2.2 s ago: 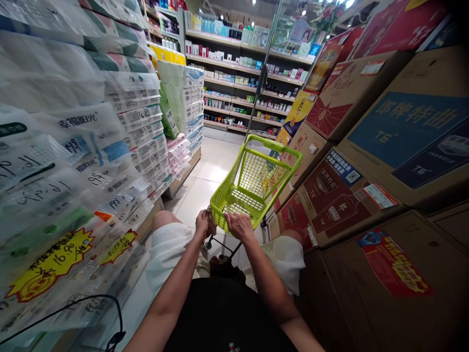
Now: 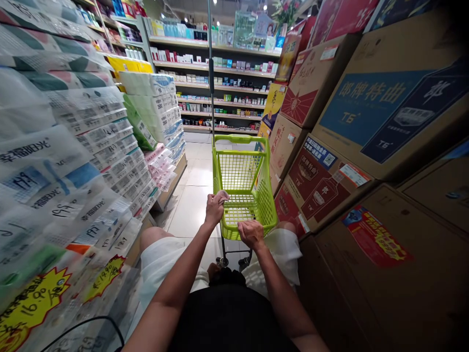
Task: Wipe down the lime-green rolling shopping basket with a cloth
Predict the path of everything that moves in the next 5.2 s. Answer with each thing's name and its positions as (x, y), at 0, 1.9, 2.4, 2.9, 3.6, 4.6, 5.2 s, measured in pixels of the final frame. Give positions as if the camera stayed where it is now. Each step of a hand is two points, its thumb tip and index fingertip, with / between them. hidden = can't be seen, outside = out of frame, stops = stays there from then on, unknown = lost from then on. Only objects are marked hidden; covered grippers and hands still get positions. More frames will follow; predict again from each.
lime-green rolling shopping basket: (241, 191) (238, 192) (241, 190) (242, 191) (241, 184) (227, 179) (216, 176)
pale pink cloth: (221, 198) (215, 198) (215, 196) (221, 209) (226, 195) (216, 189) (180, 166)
left hand: (222, 204)/(227, 200) (217, 201)/(216, 193) (216, 191)/(216, 189) (220, 218)/(227, 212) (224, 203)/(230, 197) (214, 193)/(221, 188) (185, 176)/(188, 168)
right hand: (239, 223)/(240, 231) (237, 224)/(237, 232) (237, 224)/(238, 232) (237, 223)/(238, 232) (248, 215)/(249, 223) (242, 210)/(242, 217) (237, 207)/(236, 213)

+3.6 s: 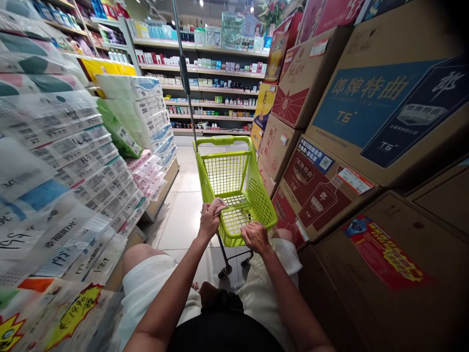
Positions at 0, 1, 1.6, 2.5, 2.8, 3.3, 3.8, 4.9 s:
lime-green rolling shopping basket: (233, 194) (218, 188) (206, 185) (204, 186) (205, 183) (208, 179) stops
pale pink cloth: (218, 206) (207, 200) (166, 176) (169, 186) (190, 194) (225, 213) (222, 223) (219, 231)
left hand: (216, 216)/(223, 208) (204, 204)/(212, 198) (172, 187)/(175, 178) (179, 197)/(181, 187) (193, 206)/(197, 196) (225, 227)/(231, 215) (221, 224)/(222, 220) (220, 224)/(217, 227)
right hand: (242, 228)/(243, 237) (236, 223)/(235, 231) (230, 219)/(229, 226) (232, 217)/(229, 224) (237, 216)/(229, 219) (251, 211)/(237, 210) (249, 210)/(236, 210) (242, 212)/(229, 215)

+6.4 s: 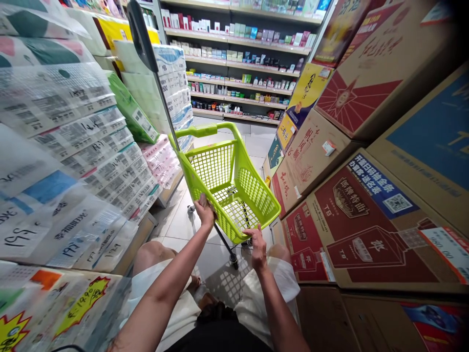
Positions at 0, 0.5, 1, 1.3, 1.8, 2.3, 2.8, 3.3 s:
lime-green rolling shopping basket: (229, 186) (228, 185) (228, 188) (228, 187) (225, 186) (221, 193) (223, 199) (222, 202)
pale pink cloth: (204, 201) (195, 182) (191, 183) (189, 164) (182, 160) (181, 151) (207, 148) (197, 151)
left hand: (205, 195)/(203, 200) (199, 188)/(195, 190) (194, 178)/(191, 181) (192, 170)/(190, 165) (187, 169)/(190, 161) (185, 154)/(189, 155) (214, 151)/(218, 149) (203, 153)/(206, 152)
right hand: (255, 235)/(242, 233) (254, 236)/(241, 234) (253, 235)/(240, 233) (252, 234)/(240, 234) (231, 226)/(229, 232) (231, 241)/(230, 246) (232, 237)/(231, 240) (243, 171)/(242, 164)

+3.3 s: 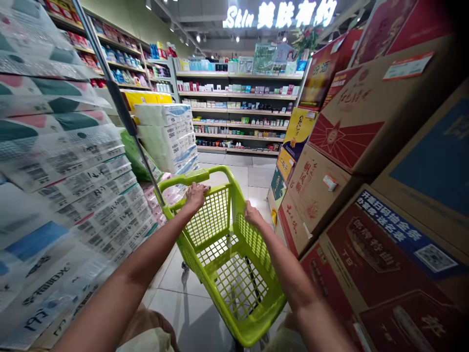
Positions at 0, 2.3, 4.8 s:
lime-green rolling shopping basket: (224, 246) (220, 252) (214, 251)
pale pink cloth: (198, 191) (185, 211) (214, 203)
left hand: (204, 192)/(208, 190) (197, 218)/(197, 215) (212, 206)/(214, 209)

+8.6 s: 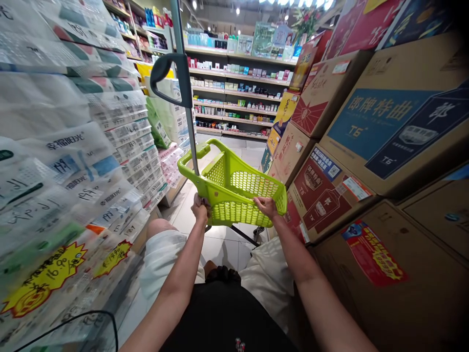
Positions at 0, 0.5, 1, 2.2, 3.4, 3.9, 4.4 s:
pale pink cloth: (201, 203) (197, 199) (180, 181) (195, 184) (184, 176) hidden hidden
left hand: (206, 199)/(205, 200) (198, 195)/(197, 194) (186, 189)/(187, 177) (194, 182)/(193, 170) (188, 184)/(194, 179) unknown
right hand: (256, 198)/(261, 208) (253, 194)/(256, 202) (215, 193)/(215, 186) (219, 203)/(214, 189) (230, 201)/(225, 191) stops

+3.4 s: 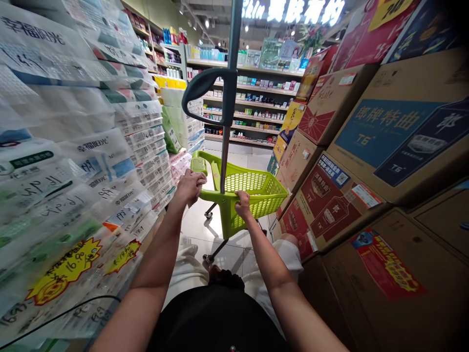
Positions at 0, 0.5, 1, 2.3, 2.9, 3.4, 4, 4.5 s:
pale pink cloth: (195, 179) hidden hidden (212, 206) (211, 195) (205, 193) (211, 177) (217, 173)
right hand: (238, 205)/(232, 195) (238, 205)/(232, 196) (239, 205)/(234, 197) (254, 207)/(252, 197) (250, 201)/(240, 207) (256, 203)/(245, 208) (254, 202)/(245, 209) (253, 201)/(245, 205)

